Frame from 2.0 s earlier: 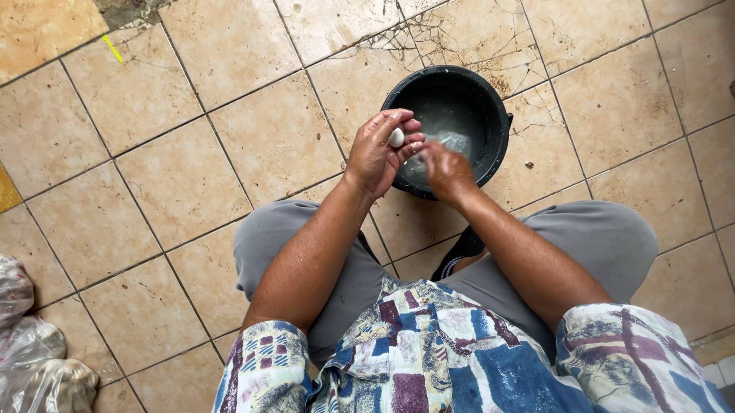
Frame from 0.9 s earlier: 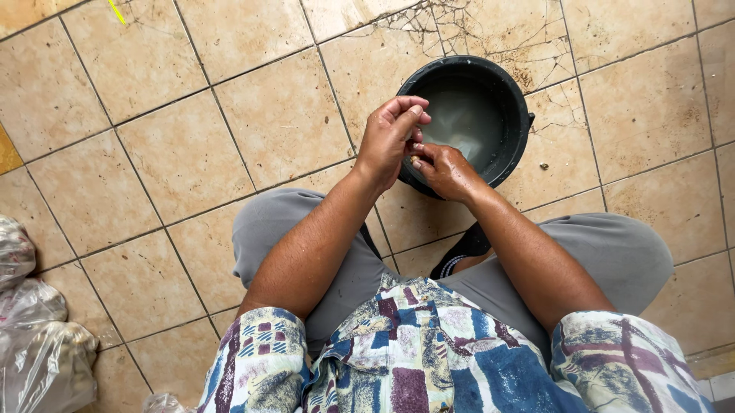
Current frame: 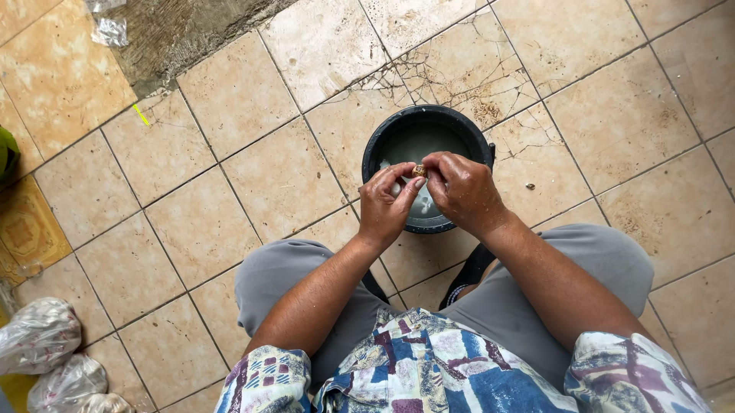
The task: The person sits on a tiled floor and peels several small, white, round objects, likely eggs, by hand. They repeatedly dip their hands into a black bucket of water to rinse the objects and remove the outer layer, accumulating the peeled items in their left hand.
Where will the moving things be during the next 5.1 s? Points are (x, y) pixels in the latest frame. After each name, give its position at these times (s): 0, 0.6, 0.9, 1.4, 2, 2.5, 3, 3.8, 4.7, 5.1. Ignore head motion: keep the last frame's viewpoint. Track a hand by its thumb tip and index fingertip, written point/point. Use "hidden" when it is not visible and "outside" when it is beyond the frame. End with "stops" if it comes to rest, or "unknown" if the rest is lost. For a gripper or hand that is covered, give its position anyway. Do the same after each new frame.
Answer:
left hand: (422, 178)/(415, 167) (419, 184)/(420, 159) (417, 180)/(421, 157) (431, 192)/(428, 170) (421, 187)/(418, 167) (422, 191)/(421, 174) (416, 185)/(416, 164) (422, 181)/(425, 166) (420, 185)/(419, 167) (424, 188)/(420, 172)
right hand: (428, 169)/(428, 163) (430, 169)/(430, 164) (442, 157)/(442, 153) (434, 174)/(431, 170) (445, 161)/(441, 156) (432, 176)/(430, 173) (443, 160)/(440, 158) (435, 166)/(434, 161) (439, 159)/(444, 151) (433, 172)/(429, 165)

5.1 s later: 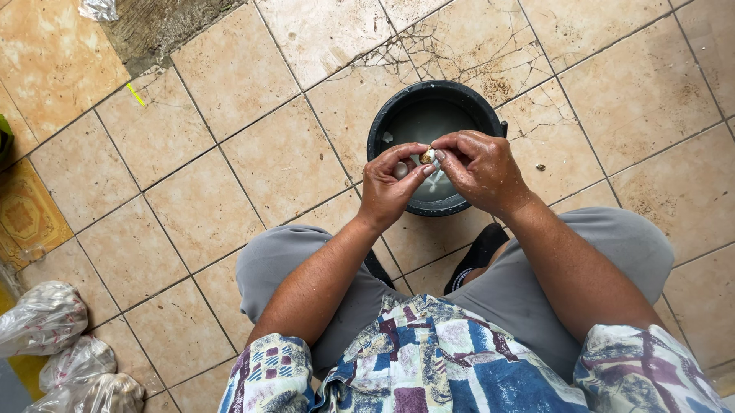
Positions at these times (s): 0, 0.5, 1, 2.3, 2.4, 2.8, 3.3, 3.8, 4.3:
small quail egg: (427, 156) (431, 161) (424, 152) (426, 154) (426, 154) (424, 151) (423, 157) (426, 160) (412, 147)
left hand: (431, 169)/(427, 152) (433, 171)/(429, 153) (421, 161)/(424, 142) (422, 164)/(422, 148) (419, 164)/(421, 148) (413, 154)/(425, 144) (433, 165)/(433, 150) (437, 172)/(433, 154) (415, 153)/(419, 132)
right hand: (441, 153)/(437, 145) (442, 155)/(438, 149) (456, 142)/(446, 142) (434, 153)/(428, 147) (438, 150)/(432, 145) (440, 152)/(438, 146) (463, 128)/(457, 125) (439, 155)/(431, 151) (453, 134)/(450, 136)

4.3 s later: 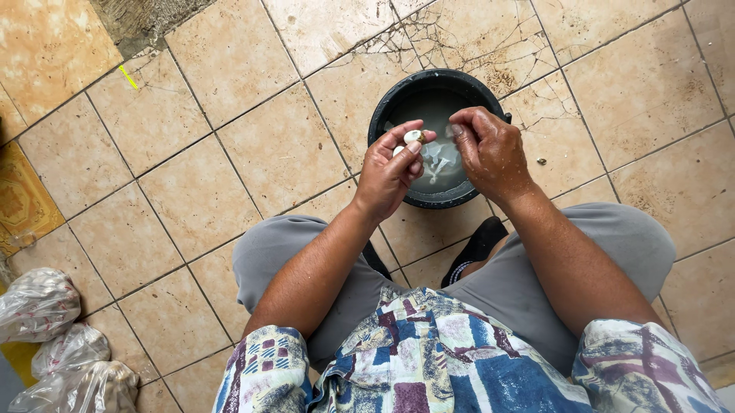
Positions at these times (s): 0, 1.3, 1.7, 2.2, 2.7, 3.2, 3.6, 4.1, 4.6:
small white peeled quail egg: (399, 151) (406, 162) (408, 162) (410, 160) (413, 163) (410, 156) (415, 167) (413, 165) (400, 153)
small quail egg: (413, 138) (430, 147) (430, 154) (431, 152) (434, 154) (428, 154) (433, 157) (430, 155) (408, 141)
left hand: (417, 144)/(421, 123) (434, 158)/(430, 142) (430, 155)/(434, 144) (436, 161)/(435, 143) (432, 161)/(439, 144) (425, 158)/(431, 129) (431, 165)/(436, 136) (428, 162)/(434, 136) (402, 129)/(417, 123)
right hand: (456, 126)/(453, 127) (439, 146)/(438, 136) (446, 141)/(440, 135) (440, 150)/(440, 144) (447, 144)/(443, 139) (467, 130)/(459, 125) (443, 145)/(441, 144) (445, 150)/(440, 145) (471, 134)/(470, 132)

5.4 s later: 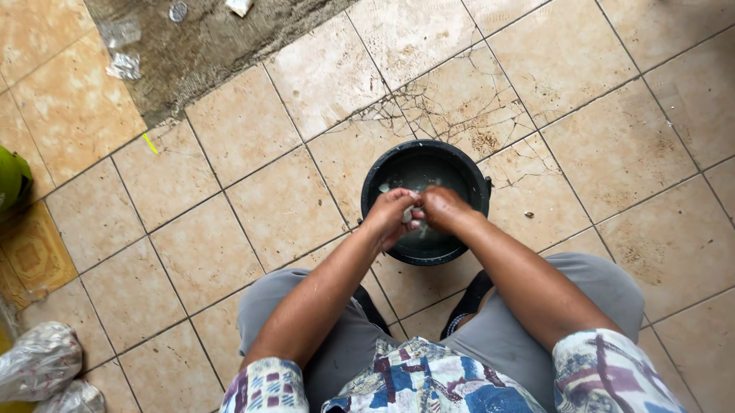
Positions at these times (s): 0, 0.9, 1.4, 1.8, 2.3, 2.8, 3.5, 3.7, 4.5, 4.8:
small white peeled quail egg: (407, 216) (417, 227) (418, 223) (411, 211) (404, 232) (402, 215) (404, 220) (402, 219) (395, 213) (396, 212)
small quail egg: hidden hidden hidden hidden hidden hidden hidden (410, 228) (417, 195) (424, 199)
left hand: (419, 193)/(420, 195) (422, 200)/(428, 203) (426, 197)/(432, 197) (413, 184)/(419, 186) (404, 201)/(408, 202) (409, 191)/(413, 188) (401, 187)/(414, 190) (399, 189)/(407, 182) (420, 201)/(420, 184) (425, 207)/(424, 192)
right hand: (417, 205)/(416, 204) (394, 211)/(393, 218) (413, 211)/(413, 208) (407, 231)/(409, 230) (408, 232)/(406, 224) (408, 220)/(410, 217) (402, 241)/(401, 236) (404, 235)/(405, 229) (426, 199)/(424, 192) (432, 197)/(432, 191)

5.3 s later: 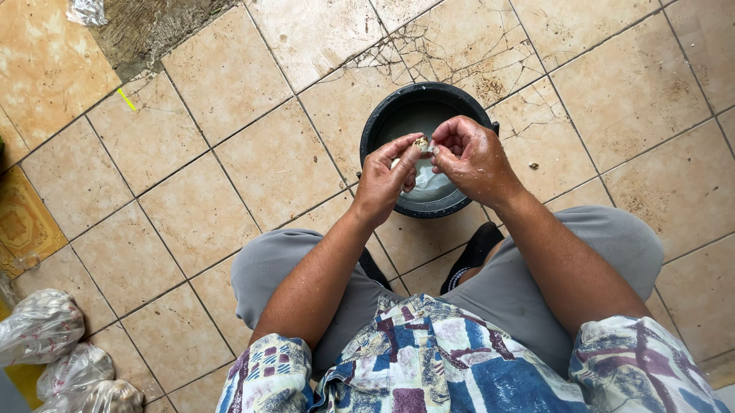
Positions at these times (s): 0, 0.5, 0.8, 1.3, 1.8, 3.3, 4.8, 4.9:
left hand: (417, 151)/(424, 138) (421, 154)/(426, 143) (431, 162)/(426, 151) (417, 158)/(425, 143) (423, 162)/(417, 145) (421, 159)/(422, 134) stops
right hand: (433, 149)/(434, 142) (431, 149)/(431, 141) (431, 154)/(430, 146) (455, 133)/(447, 130) (432, 150)/(425, 147) (438, 139)/(436, 133) (454, 135)/(446, 133) (452, 138)/(442, 133)

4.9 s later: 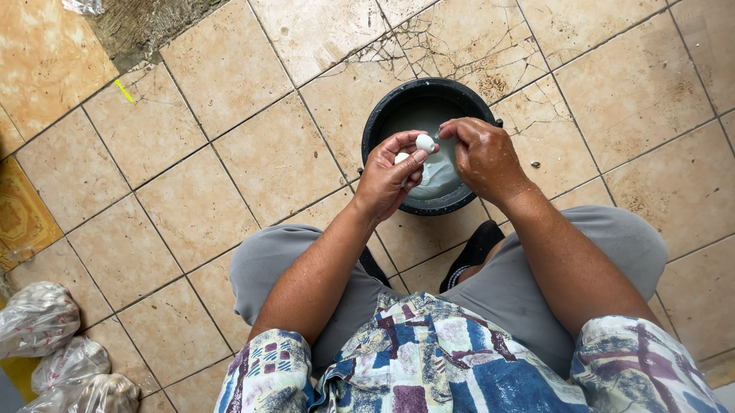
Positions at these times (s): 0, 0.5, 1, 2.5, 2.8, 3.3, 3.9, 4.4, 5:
small white peeled quail egg: (402, 158) (396, 159) (401, 160) (401, 161) (399, 160) (402, 163) (404, 165) (403, 184) (397, 172)
small quail egg: (425, 142) (424, 140) (427, 147) (430, 149) (425, 145) (428, 149) (432, 153) (431, 152) (410, 138)
left hand: (422, 153)/(425, 138) (422, 147)/(419, 140) (426, 158)/(423, 138) (428, 160)/(425, 145) (422, 150)/(424, 136) (428, 157)/(430, 140) (431, 161)/(431, 145) (419, 151)/(433, 140) (402, 136)/(412, 122)
right hand: (455, 135)/(445, 130) (434, 141)/(433, 136) (441, 138)/(438, 134) (443, 143)/(442, 129) (440, 147)/(439, 131) (444, 146)/(440, 133) (447, 145)/(445, 137) (445, 156)/(440, 143) (454, 140)/(443, 135)

